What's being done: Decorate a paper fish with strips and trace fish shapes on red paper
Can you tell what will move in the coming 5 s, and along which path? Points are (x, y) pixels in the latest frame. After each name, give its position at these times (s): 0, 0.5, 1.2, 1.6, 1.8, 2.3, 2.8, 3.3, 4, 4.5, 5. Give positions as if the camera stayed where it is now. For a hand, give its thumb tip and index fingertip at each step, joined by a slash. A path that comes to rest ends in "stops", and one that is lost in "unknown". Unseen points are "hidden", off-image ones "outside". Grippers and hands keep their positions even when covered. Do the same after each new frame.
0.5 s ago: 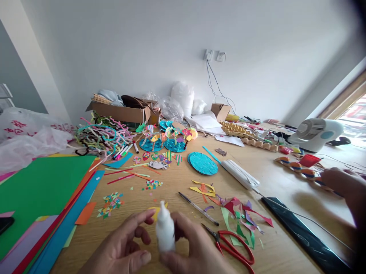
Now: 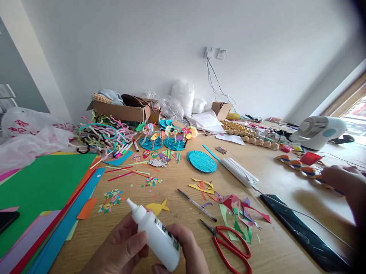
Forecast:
white glue bottle: (157, 237) (187, 200) (171, 189) (169, 194) (169, 194) (170, 194) (170, 195) (171, 194) (173, 193) (177, 189) (170, 191)
left hand: (145, 229)/(153, 216) outside (129, 224)/(147, 219) (131, 226)/(149, 219) (131, 226)/(148, 219) (128, 229)/(149, 219) (131, 230)/(150, 215) (130, 227)/(147, 213) (128, 229)/(148, 216) (131, 231)/(148, 220) (133, 230)/(149, 217)

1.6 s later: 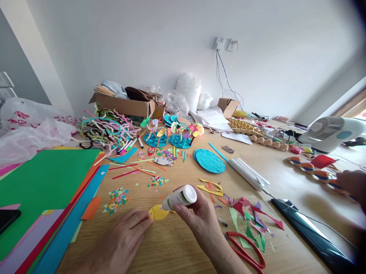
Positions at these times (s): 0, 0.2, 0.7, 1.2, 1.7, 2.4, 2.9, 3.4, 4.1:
white glue bottle: (180, 198) (179, 198) (181, 198) (180, 198) (182, 198) (184, 197) (189, 193) (181, 195) (178, 195)
right hand: (173, 203)/(176, 201) (172, 203)/(175, 201) (174, 202)/(177, 201) (174, 203)/(177, 204) (175, 205)/(178, 202) (177, 203)/(181, 199) (188, 193)/(188, 191) (173, 201)/(177, 200) (171, 200)/(177, 199)

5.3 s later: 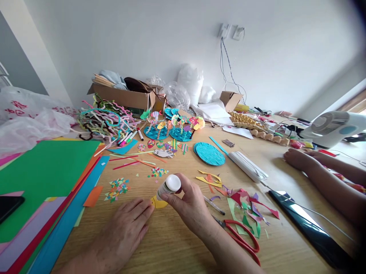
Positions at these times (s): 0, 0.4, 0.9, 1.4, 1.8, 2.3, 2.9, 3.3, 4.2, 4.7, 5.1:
white glue bottle: (169, 186) (168, 187) (168, 187) (177, 185) (194, 185) (165, 203) (187, 198) (198, 184) (171, 185) (174, 188) (171, 190)
left hand: (144, 219)/(156, 209) (144, 220)/(155, 209) (143, 220)/(155, 209) (144, 220)/(156, 209) (146, 224)/(159, 210) (171, 210)/(171, 190) (173, 206)/(184, 202) (135, 213)/(154, 217) (136, 212)/(155, 207) stops
right hand: (160, 193)/(169, 192) (159, 194)/(168, 193) (159, 194)/(167, 194) (171, 188)/(176, 186) (198, 183)/(197, 181) (180, 206)/(172, 200) (191, 216)/(189, 197) (198, 188)/(199, 183) (164, 193)/(168, 188) (167, 197)/(171, 192) (164, 198)/(168, 194)

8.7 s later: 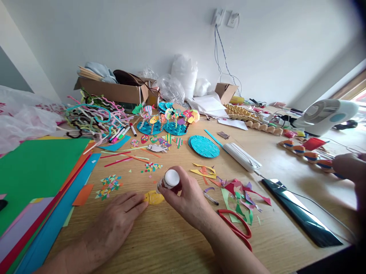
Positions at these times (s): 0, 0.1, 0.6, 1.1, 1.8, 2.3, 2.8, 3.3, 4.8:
right hand: (161, 188)/(164, 184) (161, 188)/(164, 184) (164, 189)/(167, 186) (163, 187)/(169, 185) (161, 189)/(168, 188) (159, 191)/(166, 188) (159, 191)/(167, 189) (160, 192)/(169, 190) (156, 188)/(163, 183)

